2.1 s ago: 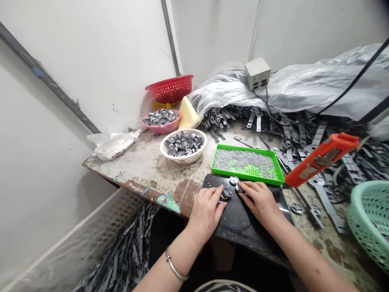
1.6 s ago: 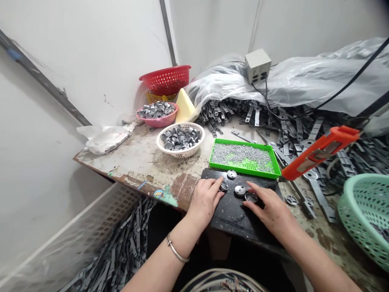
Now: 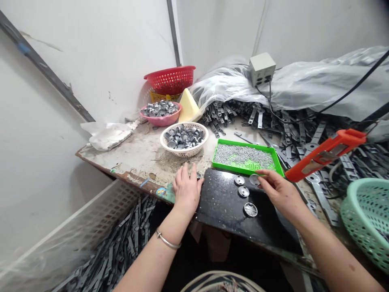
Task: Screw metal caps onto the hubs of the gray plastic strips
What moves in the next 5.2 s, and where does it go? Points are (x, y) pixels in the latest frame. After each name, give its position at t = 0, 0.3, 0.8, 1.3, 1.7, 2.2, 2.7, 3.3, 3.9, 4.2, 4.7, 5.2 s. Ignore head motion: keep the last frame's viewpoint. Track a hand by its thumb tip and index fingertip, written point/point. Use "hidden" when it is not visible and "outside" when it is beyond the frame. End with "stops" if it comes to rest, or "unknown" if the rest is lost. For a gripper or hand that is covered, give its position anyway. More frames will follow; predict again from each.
round gray metal disc: (250, 210) (250, 210) (250, 210) (242, 215) (244, 214) (240, 214) stops
round gray metal disc: (255, 179) (256, 176) (243, 177) (243, 178) (243, 178) (243, 178) (243, 178) hidden hidden hidden hidden hidden
gray plastic strip with hub: hidden hidden hidden hidden hidden hidden (387, 227) (243, 177) (241, 176) stops
gray plastic strip with hub: (314, 180) (314, 180) (314, 180) (314, 180) (314, 180) (314, 180) (314, 180) (314, 180) (314, 180) (314, 180) (317, 181) (322, 183)
left hand: (202, 176)/(199, 165) (272, 215)/(247, 181) (257, 227)/(250, 196) (250, 225)/(240, 204) (240, 210)/(241, 210) (233, 203)/(229, 197) (231, 207)/(232, 198) (259, 216)/(248, 191) (246, 197)/(241, 178) (242, 191)/(239, 176) (234, 186)/(232, 173) (233, 184)/(231, 174)
right hand: (259, 178)/(256, 173) (260, 175)/(255, 169) (247, 174)/(240, 171) (260, 191)/(253, 185) (293, 215)/(283, 208) (293, 179)/(290, 180) (368, 243)/(353, 230) (252, 183)/(244, 174) (253, 183)/(245, 174) (302, 200)/(294, 192) (305, 180)/(301, 172) (317, 184)/(305, 182)

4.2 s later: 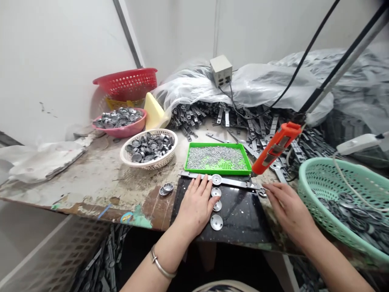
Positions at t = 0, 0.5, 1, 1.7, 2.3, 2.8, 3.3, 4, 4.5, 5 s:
gray plastic strip with hub: (277, 165) (278, 170) (280, 175) (295, 182) (217, 194) (215, 192) stops
gray plastic strip with hub: hidden hidden hidden hidden hidden hidden (273, 166) (284, 180) (216, 212) (216, 209)
left hand: (217, 197)/(212, 181) (208, 194)/(205, 180) (206, 193)/(204, 181) (203, 191)/(203, 181) (199, 206)/(208, 192) (199, 204)/(208, 191) (194, 205)/(208, 193) (189, 204)/(198, 190) (187, 219)/(193, 207) (196, 218)/(207, 202)
right hand: (268, 194)/(261, 187) (270, 172)/(266, 165) (277, 176)/(268, 176) (288, 204)/(286, 175) (225, 200)/(217, 193) (221, 198)/(215, 193) (271, 169)/(272, 161) (287, 213)/(283, 192) (237, 224)/(228, 209) (236, 219)/(227, 206)

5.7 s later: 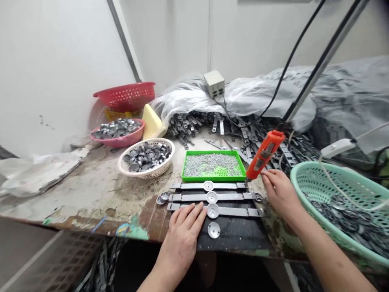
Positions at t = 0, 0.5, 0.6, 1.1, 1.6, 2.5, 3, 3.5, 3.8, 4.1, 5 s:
gray plastic strip with hub: hidden (263, 174) (269, 188) (278, 212) (218, 233) (213, 231) stops
handful of metal emblem caps: hidden hidden hidden hidden hidden hidden hidden (313, 186) (291, 184) (262, 191) (255, 190)
left hand: (192, 225)/(208, 210) (188, 224)/(206, 208) (187, 225)/(205, 208) (190, 229)/(201, 214) (192, 257)/(204, 240) (207, 248)/(212, 229) (236, 237)/(224, 199) unknown
right hand: (262, 179)/(256, 174) (262, 174)/(258, 172) (267, 183)/(263, 178) (283, 255)/(285, 220) (249, 240)/(229, 232) (259, 237)/(245, 222) (310, 209)/(302, 185) (306, 184)/(305, 188) (285, 185)/(282, 187) (258, 191)/(255, 191) (263, 199)/(263, 198)

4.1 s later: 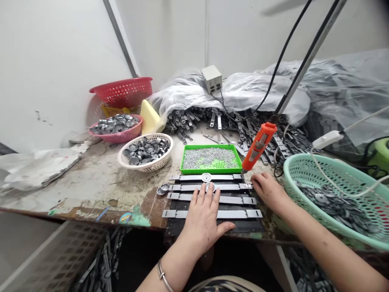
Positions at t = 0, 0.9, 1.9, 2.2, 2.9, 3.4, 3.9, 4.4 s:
round metal emblem cap: hidden (262, 188) (205, 178) stops
round metal emblem cap: hidden hidden hidden hidden (254, 183) (251, 177) (210, 199) (210, 189)
left hand: (234, 225)/(219, 190) (222, 206)/(204, 181) (222, 208)/(205, 182) (222, 208)/(205, 182) (219, 205)/(205, 181) (214, 200)/(206, 182) (206, 199)/(204, 181) (208, 199)/(206, 183)
right hand: (252, 181)/(249, 182) (257, 188)/(257, 187) (208, 183)/(204, 180) (209, 183)/(204, 181) (254, 186)/(251, 183) (255, 181)/(250, 181) (215, 197)/(210, 195) (213, 193)/(210, 191)

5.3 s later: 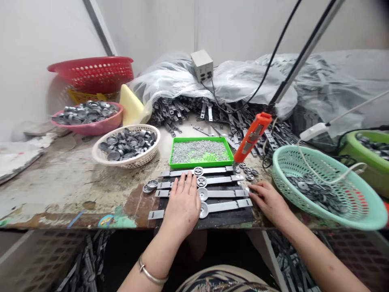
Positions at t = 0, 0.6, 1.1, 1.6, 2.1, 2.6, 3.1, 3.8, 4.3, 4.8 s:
round metal emblem cap: hidden (228, 193) (202, 197) stops
round metal emblem cap: hidden hidden hidden hidden hidden hidden (247, 174) (202, 213) stops
left hand: (198, 193)/(196, 176) (206, 209)/(197, 189) (209, 214)/(198, 194) (209, 214)/(198, 193) (210, 214)/(198, 194) (208, 213)/(196, 194) (205, 212)/(197, 192) (209, 230)/(192, 199) unknown

